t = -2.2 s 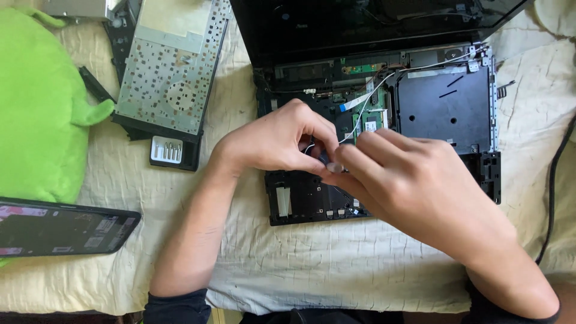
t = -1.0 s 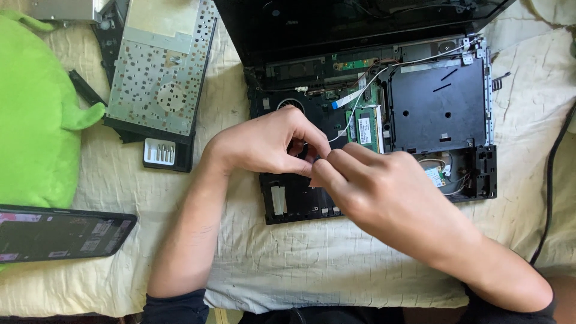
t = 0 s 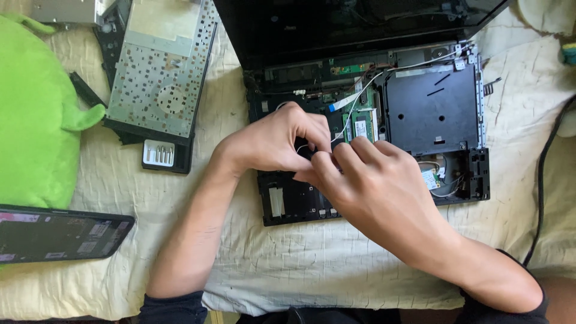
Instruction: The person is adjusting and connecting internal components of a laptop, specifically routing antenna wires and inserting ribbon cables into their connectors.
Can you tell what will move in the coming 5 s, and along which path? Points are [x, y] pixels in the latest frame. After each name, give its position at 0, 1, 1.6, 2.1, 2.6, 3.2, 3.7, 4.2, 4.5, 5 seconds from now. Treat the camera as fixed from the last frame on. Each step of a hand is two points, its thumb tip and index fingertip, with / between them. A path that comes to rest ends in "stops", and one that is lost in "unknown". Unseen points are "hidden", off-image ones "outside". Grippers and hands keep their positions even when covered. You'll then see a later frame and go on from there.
left hand: [322, 175]/[327, 168] [323, 179]/[333, 168] [328, 177]/[333, 169] [328, 177]/[328, 173] [308, 169]/[333, 169] [312, 171]/[331, 165] [322, 175]/[331, 168] [320, 181]/[331, 164] [330, 175]/[337, 164] [325, 176]/[337, 172]
right hand: [300, 173]/[338, 179] [310, 170]/[338, 178] [322, 176]/[334, 154] [339, 177]/[337, 176] [342, 175]/[320, 164] [300, 175]/[328, 145] [345, 168]/[341, 174] [307, 176]/[340, 179] [304, 175]/[347, 184] [341, 174]/[323, 161]

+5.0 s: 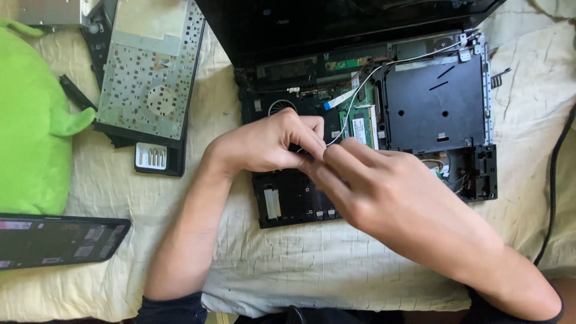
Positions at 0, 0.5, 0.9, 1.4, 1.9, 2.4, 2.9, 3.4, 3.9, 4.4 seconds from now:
left hand: [321, 179]/[333, 173] [314, 187]/[327, 168] [307, 174]/[332, 176] [309, 186]/[320, 177] [293, 174]/[324, 176] [311, 171]/[337, 170] [313, 184]/[326, 170] [315, 180]/[328, 172] [313, 187]/[324, 168] [313, 179]/[322, 171]
right hand: [335, 178]/[315, 164] [307, 173]/[332, 177] [297, 189]/[316, 183] [319, 177]/[329, 193] [285, 199]/[291, 169] [342, 179]/[309, 170] [319, 183]/[328, 182] [340, 176]/[317, 174] [300, 169]/[330, 187] [336, 190]/[323, 186]

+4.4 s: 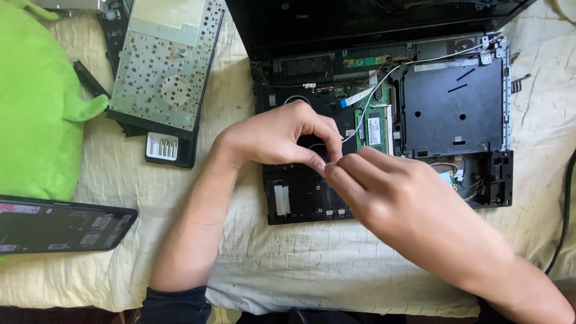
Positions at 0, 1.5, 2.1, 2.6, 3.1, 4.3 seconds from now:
left hand: [326, 174]/[336, 167] [344, 189]/[328, 175] [334, 178]/[344, 166] [324, 175]/[342, 176] [331, 162]/[357, 152] [320, 81]/[322, 80]
right hand: [350, 185]/[338, 181] [345, 174]/[333, 172] [319, 154]/[340, 156] [337, 174]/[343, 187] [350, 164]/[343, 171] [339, 179]/[325, 172]

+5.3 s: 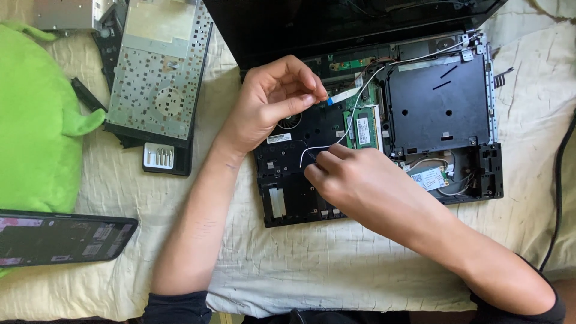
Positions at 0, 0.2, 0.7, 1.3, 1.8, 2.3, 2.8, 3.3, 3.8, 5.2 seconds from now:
small white screwdriver: hidden hidden hidden hidden hidden hidden [447, 55] [502, 55] [496, 52] [486, 62]
left hand: [315, 98]/[310, 89] [319, 107]/[309, 98] [305, 103]/[311, 94] [300, 104]/[313, 91] [296, 96]/[302, 87] [298, 95]/[301, 86] [299, 94]/[306, 86] stops
right hand: [337, 176]/[329, 183] [336, 173]/[332, 182] [321, 163]/[327, 175] [321, 172]/[316, 170] [330, 172]/[318, 181] [328, 169]/[322, 178] [438, 63]/[429, 61] [509, 59]/[507, 48] [499, 53]/[498, 41] [497, 52]/[489, 53]

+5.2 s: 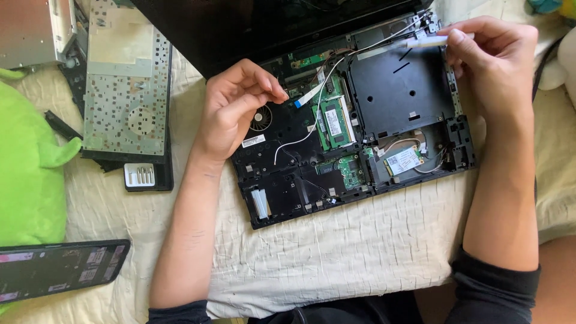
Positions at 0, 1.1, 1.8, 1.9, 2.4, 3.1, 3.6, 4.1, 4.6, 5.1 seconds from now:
small white screwdriver: [437, 41] [339, 95] [337, 102] [339, 102] [359, 98] [403, 134] [400, 132] [397, 131] [393, 130] [389, 130]
left hand: [265, 98]/[267, 91] [304, 112]/[304, 108] [307, 112]/[302, 113] [307, 112]/[302, 113] [314, 125]/[308, 110] stops
right hand: [446, 31]/[440, 33] [346, 84]/[343, 86] [336, 99]/[337, 97] [335, 99]/[337, 99] [351, 90]/[359, 95] [389, 137]/[393, 139] [390, 134]/[395, 138] [384, 137]/[393, 141] [378, 141]/[405, 146] [371, 137]/[414, 150]

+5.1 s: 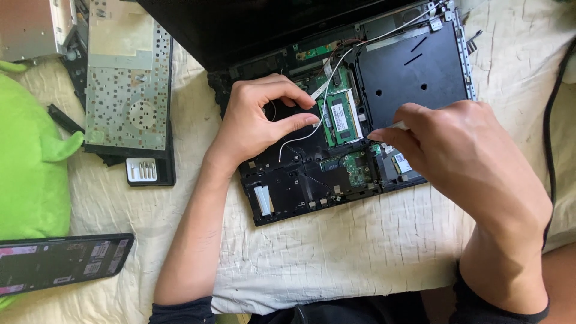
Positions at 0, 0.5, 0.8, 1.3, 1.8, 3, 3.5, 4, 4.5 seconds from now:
small white screwdriver: [396, 128] [403, 128] [439, 133] [380, 107] hidden hidden hidden hidden hidden
left hand: [319, 120]/[313, 107] [319, 119]/[313, 107] [319, 119]/[312, 109] [317, 114]/[312, 107] [320, 117]/[312, 110] [309, 107]/[308, 109] stops
right hand: [377, 135]/[423, 149] [379, 134]/[421, 151] [414, 125]/[427, 130] [367, 105]/[369, 108] [344, 107]/[365, 119] [302, 156]/[326, 166] [304, 161]/[317, 165] [312, 156]/[306, 152] [309, 153]/[307, 153]

